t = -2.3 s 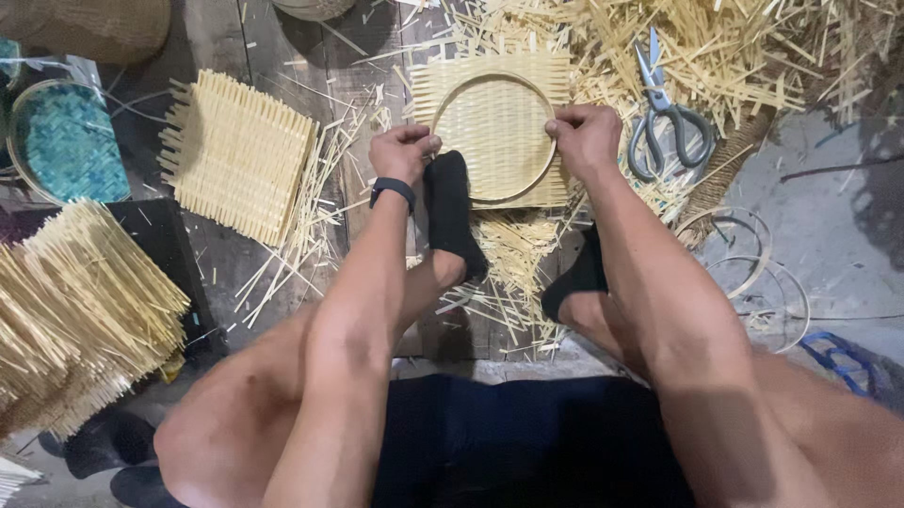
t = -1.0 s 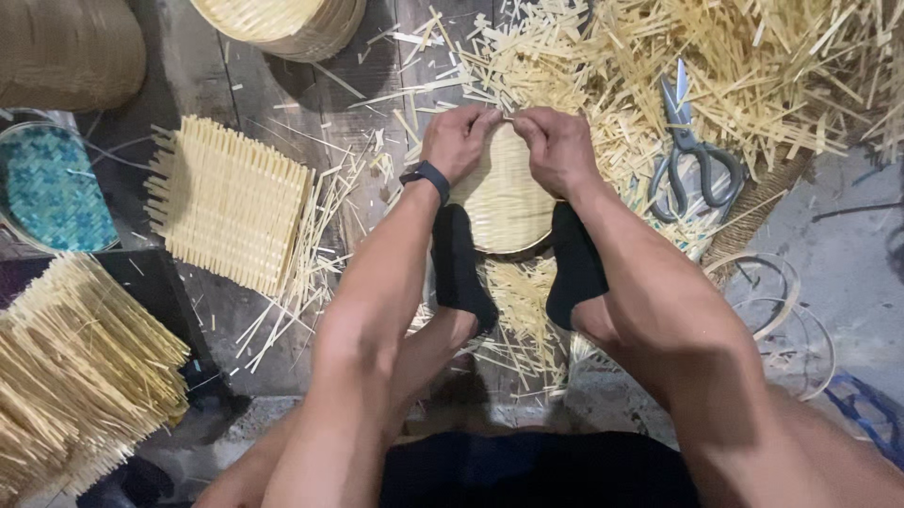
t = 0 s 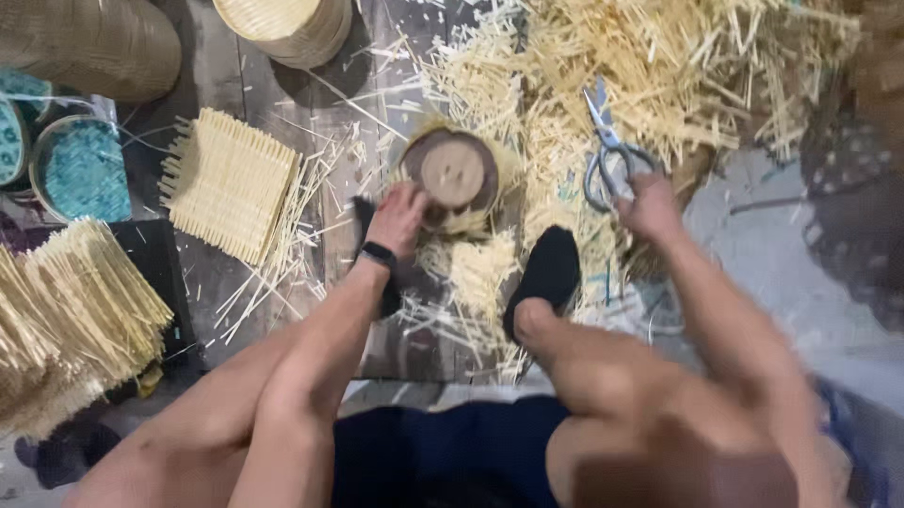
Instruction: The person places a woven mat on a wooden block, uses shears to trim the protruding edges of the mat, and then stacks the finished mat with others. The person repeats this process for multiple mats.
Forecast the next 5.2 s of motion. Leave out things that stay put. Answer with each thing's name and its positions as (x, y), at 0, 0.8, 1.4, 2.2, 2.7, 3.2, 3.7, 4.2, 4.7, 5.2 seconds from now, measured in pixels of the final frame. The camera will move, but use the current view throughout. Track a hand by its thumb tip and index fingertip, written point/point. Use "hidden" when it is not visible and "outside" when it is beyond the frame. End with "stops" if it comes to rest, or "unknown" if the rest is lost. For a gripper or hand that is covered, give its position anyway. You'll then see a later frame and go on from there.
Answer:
metal shears: (612, 150) (546, 180) (533, 179) (543, 163) (551, 162) (531, 159) (532, 162) (537, 162) (526, 157) (529, 161)
round wooden block: (452, 172) (450, 163) (454, 170) (466, 181) (468, 178) (464, 182) (467, 188) stops
woven bamboo mat: (455, 172) (450, 165) (454, 172) (464, 180) (465, 177) (461, 182) (465, 187) (457, 184) hidden hidden
bamboo hoop: hidden (450, 164) (454, 171) (466, 181) (468, 177) (464, 182) stops
left hand: (416, 224)/(429, 197) (471, 203)/(454, 147) (481, 209)/(447, 148) (483, 220)/(472, 152) (468, 225)/(477, 156) (481, 212)/(450, 159) (479, 221)/(464, 160) (478, 207)/(439, 150) (478, 217)/(453, 155) (476, 227)/(474, 161)
right hand: (614, 200)/(627, 179) (512, 198)/(518, 206) (534, 194)/(562, 184) (552, 181)/(576, 167) (556, 184)/(581, 172) (547, 185)/(575, 156) (551, 180)/(574, 173) (540, 179)/(562, 161) (536, 179)/(565, 157) (546, 185)/(571, 172)

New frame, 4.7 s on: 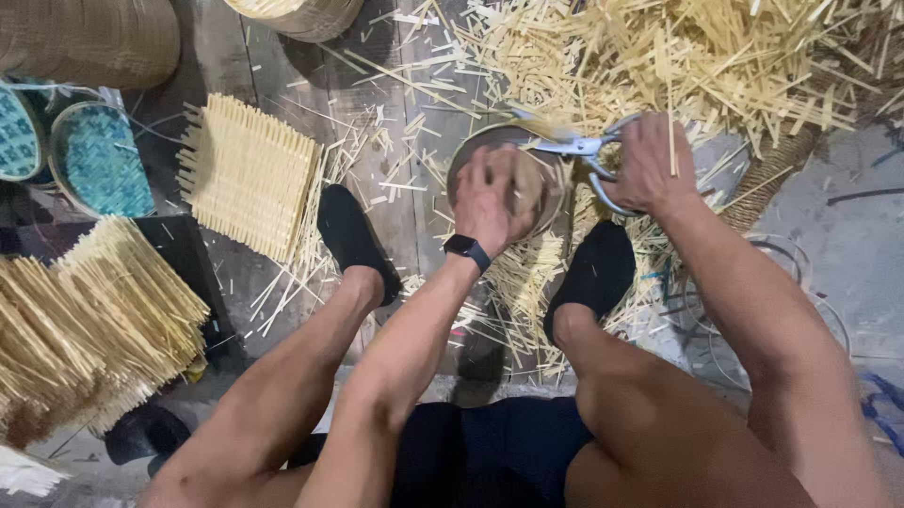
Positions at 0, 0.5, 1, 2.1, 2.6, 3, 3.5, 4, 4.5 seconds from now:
metal shears: (593, 147) (595, 148) (674, 106) stops
round wooden block: (506, 181) (511, 184) (520, 192) (532, 179) (527, 172) (569, 189) (679, 163) (669, 163) (669, 163)
woven bamboo mat: hidden hidden hidden hidden hidden (518, 164) (484, 156) outside outside
bamboo hoop: (506, 181) (511, 183) (521, 190) (532, 180) (523, 169) (518, 164) (484, 156) outside outside
left hand: (529, 216)/(503, 145) (525, 228)/(529, 152) (493, 154)/(489, 146) (474, 184)/(478, 182) (484, 199)/(488, 183) (487, 156)/(485, 153) (524, 210)/(524, 178) (285, 2)/outside (288, 6)/outside
right hand: (602, 170)/(642, 142) (612, 173)/(646, 157) (635, 159)/(659, 138) (582, 198)/(579, 199) (568, 190)/(595, 163) (582, 206)/(598, 142) (651, 168)/(704, 116) (641, 173)/(694, 124) (651, 170)/(706, 124)

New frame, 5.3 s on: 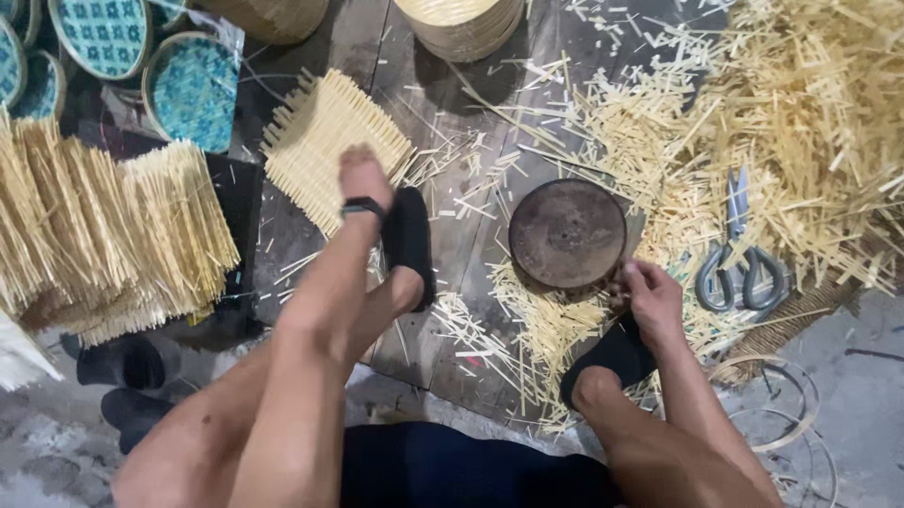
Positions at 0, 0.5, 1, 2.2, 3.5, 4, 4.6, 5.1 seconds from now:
woven bamboo mat: (335, 148) (387, 116) (572, 232) (546, 228) (583, 240) stops
bamboo hoop: (763, 404) (763, 404) (763, 404) (763, 404) (664, 274) (643, 231) (585, 308) (665, 386)
left hand: (383, 177)/(367, 147) (383, 133)/(380, 136) (557, 256)/(566, 250) (502, 230)/(480, 205) (610, 237)/(588, 270) (557, 203)/(547, 240) (611, 273)/(587, 176) (609, 260)/(604, 331)
right hand: (628, 266)/(621, 262) (647, 259)/(634, 261) (636, 255)/(635, 259) (790, 327)/(806, 319) (827, 285)/(848, 350) (827, 265)/(792, 330) (605, 356)/(593, 329) (622, 359)/(610, 352)

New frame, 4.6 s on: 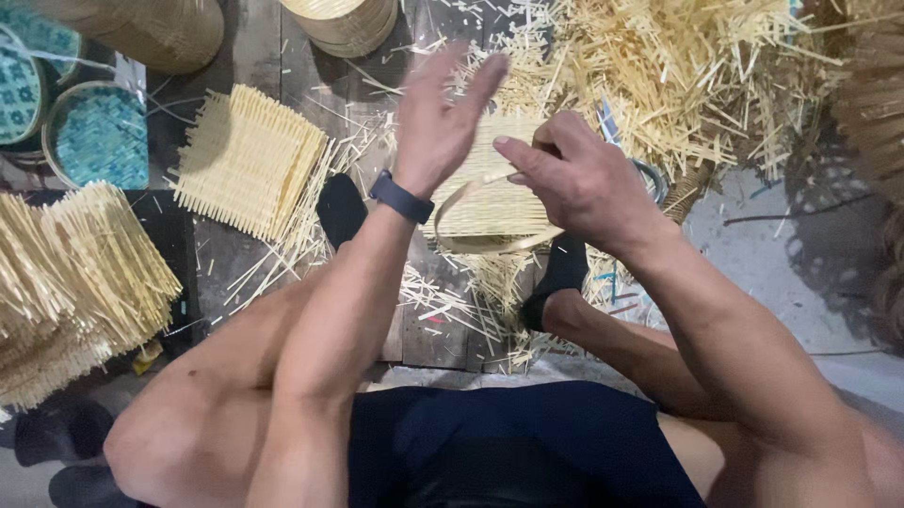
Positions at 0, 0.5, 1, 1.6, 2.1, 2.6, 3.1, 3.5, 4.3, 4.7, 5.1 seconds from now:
round wooden block: hidden hidden hidden hidden hidden hidden hidden hidden hidden (498, 222) (490, 136)
woven bamboo mat: (492, 181) (492, 181) (492, 181) (492, 181) (492, 181) (492, 181) (492, 181) (492, 181) (500, 156) (493, 168) (512, 132)
bamboo hoop: (501, 209) (580, 245) (534, 163) (498, 168) (484, 178) (481, 177) (481, 186) (482, 193) (495, 187) (488, 190) (495, 146)
left hand: (495, 71)/(463, 45) (495, 92)/(513, 167) (456, 85)/(479, 111) (443, 94)/(444, 124) (436, 169)/(433, 154) (435, 164)/(431, 156) (435, 174)/(429, 167) (438, 177)/(430, 173) (488, 116)/(490, 114) (484, 121)/(476, 135) (488, 167)/(496, 151)
right hand: (518, 175)/(501, 148) (528, 162)/(517, 152) (643, 93)/(600, 117) (585, 128)/(564, 152) (534, 161)/(539, 155) (530, 163)/(537, 158) (534, 169)/(539, 168) (529, 180)/(536, 176) (482, 188)/(481, 145) (506, 119)/(502, 126) (677, 152)/(684, 154)

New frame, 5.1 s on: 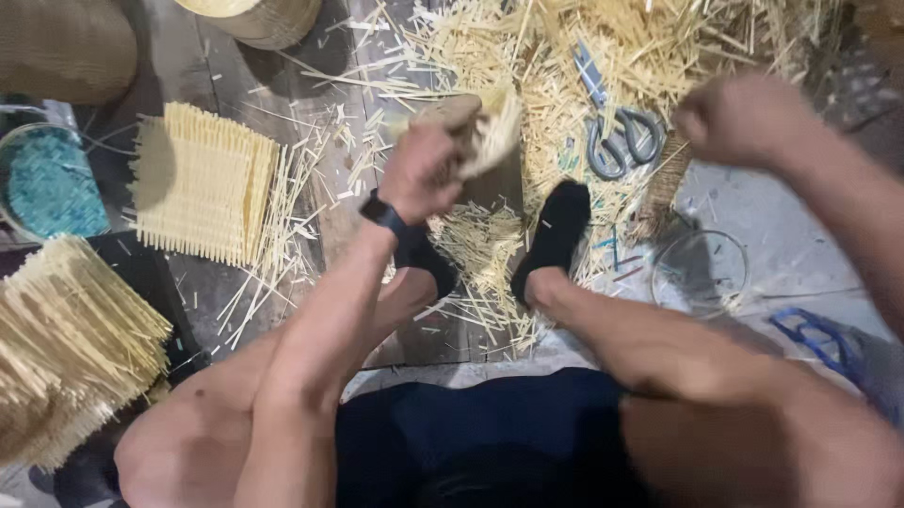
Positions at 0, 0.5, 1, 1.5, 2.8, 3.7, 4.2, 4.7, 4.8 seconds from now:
metal shears: (609, 116) (604, 128) (582, 142) (548, 160) (529, 135) (536, 141) (543, 141) (538, 135) (534, 138)
round wooden block: (452, 124) (446, 158) (456, 163) (455, 164) (460, 163) (463, 174) stops
woven bamboo mat: (466, 130) (448, 153) (456, 161) (455, 164) (458, 160) (461, 171) (460, 171) (466, 168) hidden
bamboo hoop: (463, 130) (448, 155) (456, 158) (454, 160) (460, 156) (464, 167) (460, 168) (466, 165) (469, 166)
left hand: (449, 169)/(453, 152) (475, 179)/(424, 130) (478, 190)/(461, 131) (486, 179)/(434, 130) (487, 193)/(452, 129) (481, 212)/(463, 138) (487, 204)/(450, 127) (488, 202)/(458, 135) (484, 202)/(461, 133)
right hand: (676, 117)/(687, 115) (608, 181)/(629, 150) (536, 168)/(539, 174) (542, 182)/(573, 166) (543, 165)/(573, 131) (552, 160)/(577, 144) (549, 155)/(573, 141) (554, 159)/(574, 134) (552, 156)/(571, 134)

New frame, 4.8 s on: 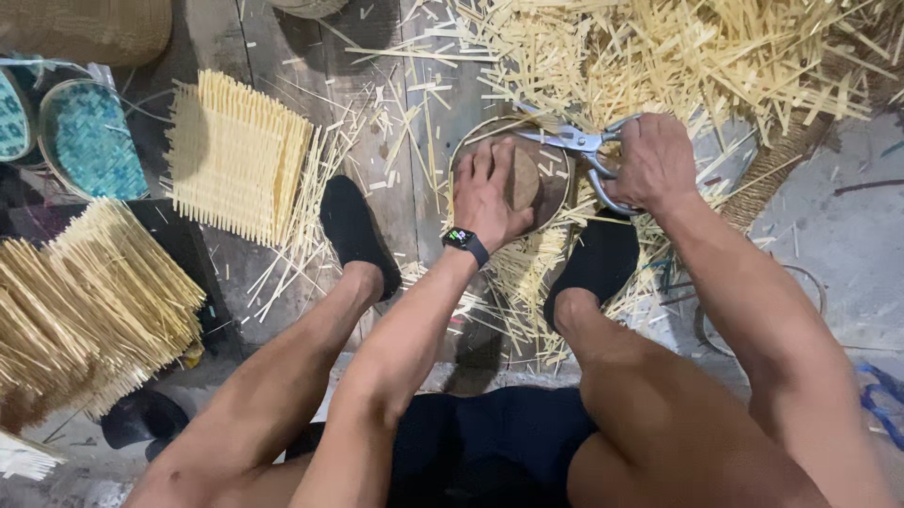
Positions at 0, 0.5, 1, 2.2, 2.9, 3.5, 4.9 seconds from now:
metal shears: (590, 144) (600, 149) (615, 143) (676, 114) stops
round wooden block: (511, 174) (506, 183) (505, 184) (524, 191) (521, 161) (602, 169) (673, 153)
woven bamboo mat: hidden hidden hidden hidden hidden (494, 168) outside
bamboo hoop: (511, 174) (506, 183) (506, 184) (525, 191) (521, 162) (494, 168) outside
left hand: (525, 213)/(506, 137) (500, 222)/(526, 153) (502, 234)/(541, 169) (473, 190)/(470, 188) (487, 195)/(486, 207) (438, 137)/(448, 154) outside
right hand: (610, 165)/(636, 140) (614, 170)/(639, 154) (625, 162)/(643, 150) (581, 191)/(584, 192) (564, 191)/(574, 190) (627, 166)/(625, 125) (640, 162)/(700, 101)

